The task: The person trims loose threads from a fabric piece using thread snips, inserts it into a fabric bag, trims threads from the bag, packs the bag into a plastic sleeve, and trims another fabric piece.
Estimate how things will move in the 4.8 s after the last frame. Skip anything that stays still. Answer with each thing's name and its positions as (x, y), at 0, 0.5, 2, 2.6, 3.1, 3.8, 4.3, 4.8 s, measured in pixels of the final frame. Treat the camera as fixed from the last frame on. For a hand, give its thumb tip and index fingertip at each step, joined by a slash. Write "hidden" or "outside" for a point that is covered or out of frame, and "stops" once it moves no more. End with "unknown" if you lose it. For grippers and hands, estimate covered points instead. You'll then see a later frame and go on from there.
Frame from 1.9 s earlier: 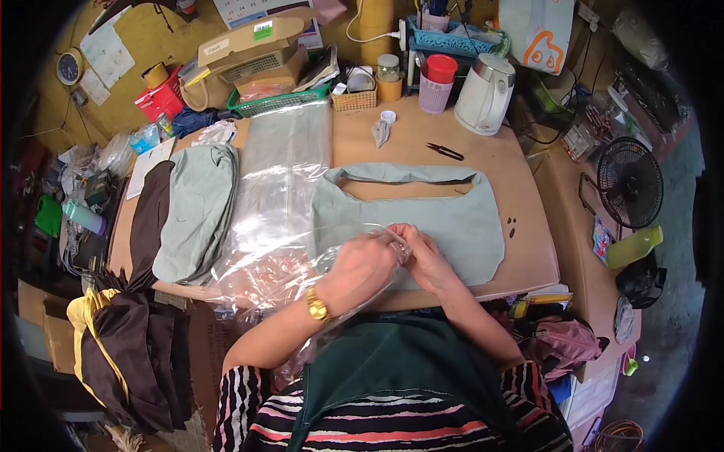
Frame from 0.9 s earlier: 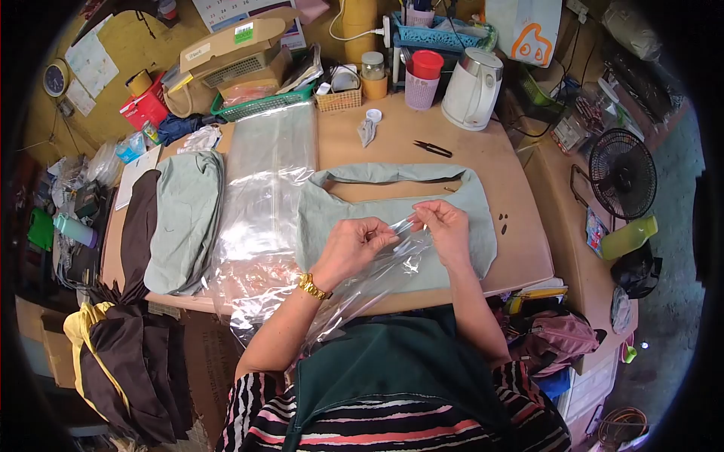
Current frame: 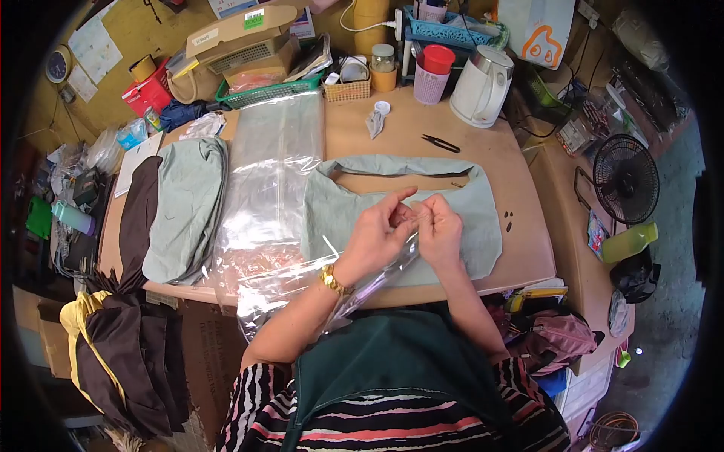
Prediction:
clear plastic sleeve: (356, 288) (372, 277) (408, 274) (408, 291) (368, 241) (372, 248) (342, 254) (379, 276)
left hand: (417, 220)/(412, 204) (409, 232)/(414, 225) (376, 321)/(367, 318) (441, 264)/(444, 243) (340, 199)/(351, 195) (283, 217)/(303, 218) (272, 214)/(287, 219) (306, 265)/(304, 269)
right hand: (416, 200)/(422, 211) (430, 206)/(430, 217) (523, 184)/(514, 188) (497, 156)/(490, 169) (462, 193)/(461, 202) (504, 190)/(492, 195) (453, 237)/(438, 235) (487, 203)/(475, 203)

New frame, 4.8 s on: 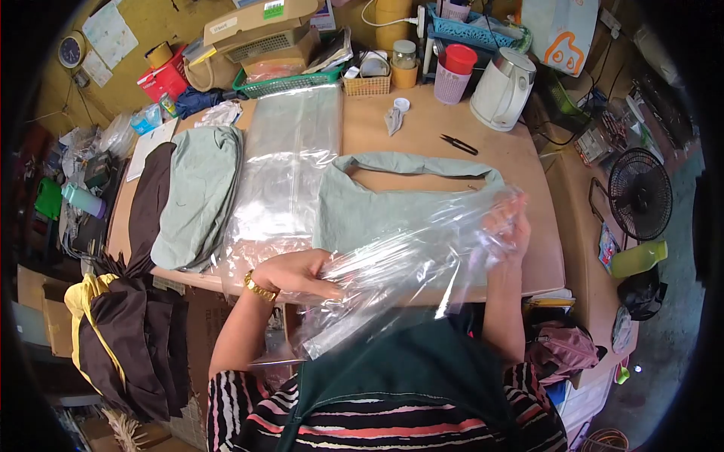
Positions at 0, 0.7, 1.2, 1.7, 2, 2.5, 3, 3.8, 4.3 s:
pale green fabric shoulder bag: (412, 217) (412, 217) (412, 217) (412, 217) (412, 217) (415, 231) (453, 226) (334, 233) (407, 236)
clear plastic sleeve: (390, 277) (354, 252) (380, 256) (390, 202) (403, 154) (410, 172) (369, 207) (187, 196) (252, 168)
left hand: (318, 261)/(315, 264) (255, 213)/(261, 210) (278, 234)/(310, 227) (275, 249)/(288, 235) (387, 249)/(373, 224) (413, 266)/(384, 231) (350, 238)/(339, 213) (152, 245)/(131, 217) (222, 190)/(227, 139)
right hand: (503, 210)/(492, 209) (466, 268)/(462, 279) (510, 231)/(493, 236) (554, 201)/(527, 183) (424, 256)/(428, 223) (485, 299)/(480, 272) (442, 192)/(448, 187) (314, 238)/(314, 233) (397, 220)/(398, 215)

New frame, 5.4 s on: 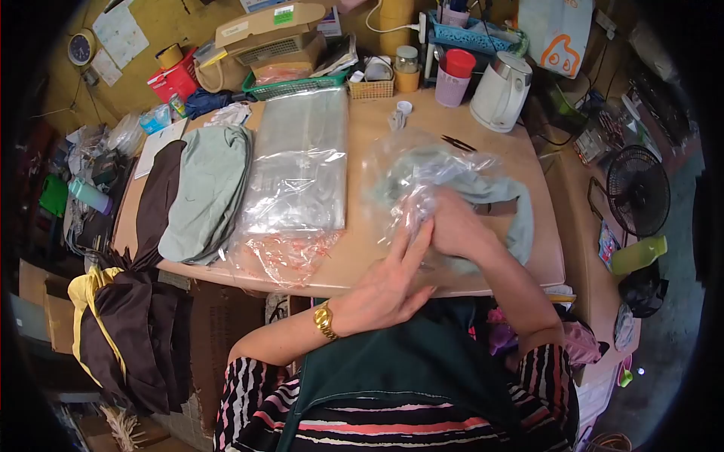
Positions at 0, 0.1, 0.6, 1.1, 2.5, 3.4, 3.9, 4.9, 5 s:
pale green fabric shoulder bag: (447, 186) (430, 201) (425, 219) (417, 247) (437, 223) (436, 220) (415, 196) (330, 216) (334, 219)
clear plastic sleeve: (419, 186) (409, 200) (420, 229) (430, 252) (451, 237) (455, 234) (456, 209) (395, 201) (393, 216)
left hand: (429, 290)/(434, 223) (420, 308)/(444, 253) (468, 153)/(450, 132) (531, 231)/(526, 229) (386, 230)/(351, 192) (378, 222)/(357, 200) (354, 172)/(359, 167) (292, 280)/(291, 287) (275, 285)/(272, 297)
right hand: (421, 212)/(417, 195) (415, 227)/(407, 212) (376, 218)/(380, 181) (364, 226)/(357, 189) (423, 199)/(443, 172) (423, 186)/(431, 156) (517, 203)/(510, 154) (526, 210)/(525, 212) (553, 226)/(552, 223)

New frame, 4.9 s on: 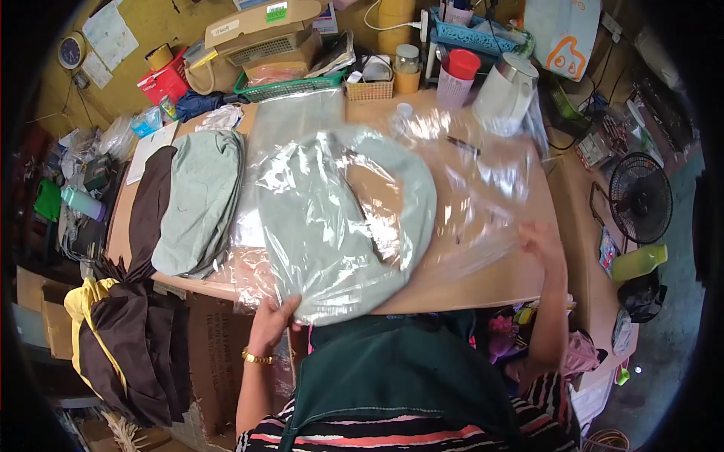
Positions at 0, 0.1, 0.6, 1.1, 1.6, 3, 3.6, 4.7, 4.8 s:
pale green fabric shoulder bag: (328, 232) (333, 236) (343, 236) (341, 230) (367, 220) (304, 205) (317, 193) (324, 211) (323, 219)
clear plastic sleeve: (396, 215) (394, 231) (416, 228) (398, 226) (429, 183) (363, 187) (367, 171) (380, 177) (382, 171)
left hand: (290, 298)/(290, 304) (273, 304)/(270, 315) (330, 179)/(323, 154) (320, 154)/(305, 132) unknown
right hand: (530, 221)/(529, 223) (557, 238)/(556, 234) (486, 195)/(506, 180) (482, 199)/(488, 191) (507, 29)/(499, 16) (491, 219)/(488, 215) (520, 166)/(519, 174) (567, 197)/(575, 191) (596, 190)/(590, 183)

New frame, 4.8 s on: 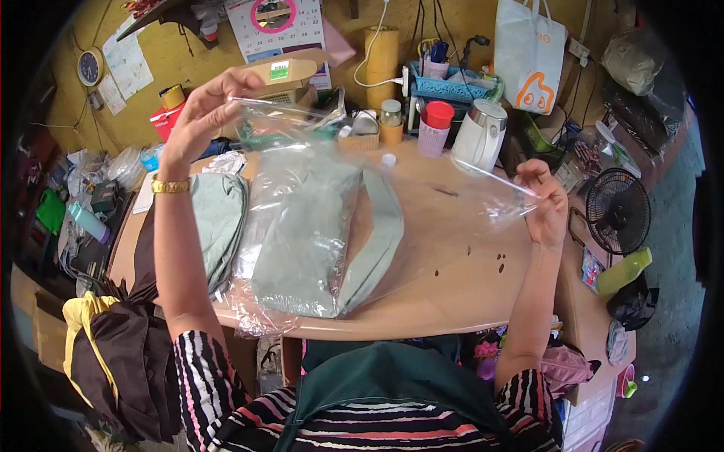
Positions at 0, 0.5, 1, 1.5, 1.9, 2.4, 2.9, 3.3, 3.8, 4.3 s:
pale green fabric shoulder bag: (315, 237) (304, 231) (328, 225) (318, 230) (316, 230) (316, 232) (309, 235) (312, 233) (317, 232) (319, 235)
clear plastic sleeve: (356, 203) (359, 215) (358, 230) (348, 236) (343, 237) (339, 237) (335, 241) (340, 239) stops
left hand: (246, 108)/(236, 113) (284, 90)/(304, 64) (407, 222)/(419, 194) (400, 231)/(414, 225) (410, 238)/(406, 234) (418, 249)/(414, 225) (400, 247)/(400, 240) (409, 258)/(414, 249) (415, 262)/(418, 243) (416, 240)/(415, 229)
right hand: (541, 204)/(539, 200) (544, 178)/(536, 174) (451, 190)/(456, 186) (422, 198)/(414, 194) (422, 195)/(423, 188) (398, 238)/(397, 237) (415, 263)/(416, 255) (420, 243)/(423, 243) (422, 255)/(422, 262) (441, 233)/(435, 238)

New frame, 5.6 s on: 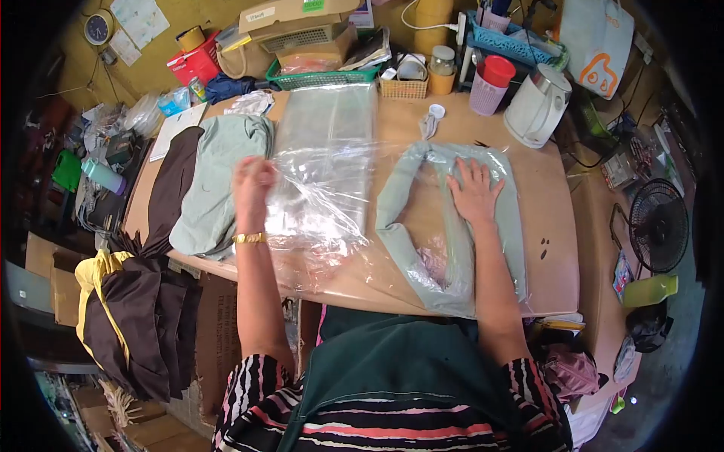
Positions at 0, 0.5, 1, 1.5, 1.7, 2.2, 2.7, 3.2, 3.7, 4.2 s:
pale green fabric shoulder bag: (469, 232) (470, 234) (464, 234) (461, 229) (461, 229) (461, 229) (464, 232) (487, 228) (355, 117) (198, 173)
clear plastic sleeve: (396, 220) (398, 224) (390, 227) (388, 227) (389, 227) (390, 231) (379, 235) (390, 232) (351, 136) (188, 181)
stack of green and brown fabric bags: (209, 184) (209, 184) (209, 184) (209, 184) (209, 184) (209, 184) (209, 184) (210, 181) (155, 169) (78, 185)
left hand: (257, 162)/(263, 161) (359, 219)/(357, 214) (271, 259)/(260, 259) (370, 208)/(357, 179) (350, 204)/(336, 180) (320, 179)/(298, 164) (245, 189)/(233, 178) (242, 201)/(239, 187) (119, 180)/(123, 172) (47, 166)/(53, 140)
right hand: (448, 179)/(460, 162) (450, 179)/(463, 160) (451, 175)/(463, 159) (449, 192)/(461, 169) (448, 190)/(462, 167) (430, 254)/(437, 216) (506, 235)/(523, 223) (530, 228)/(543, 182) (300, 11)/outside (223, 165)/(221, 146)

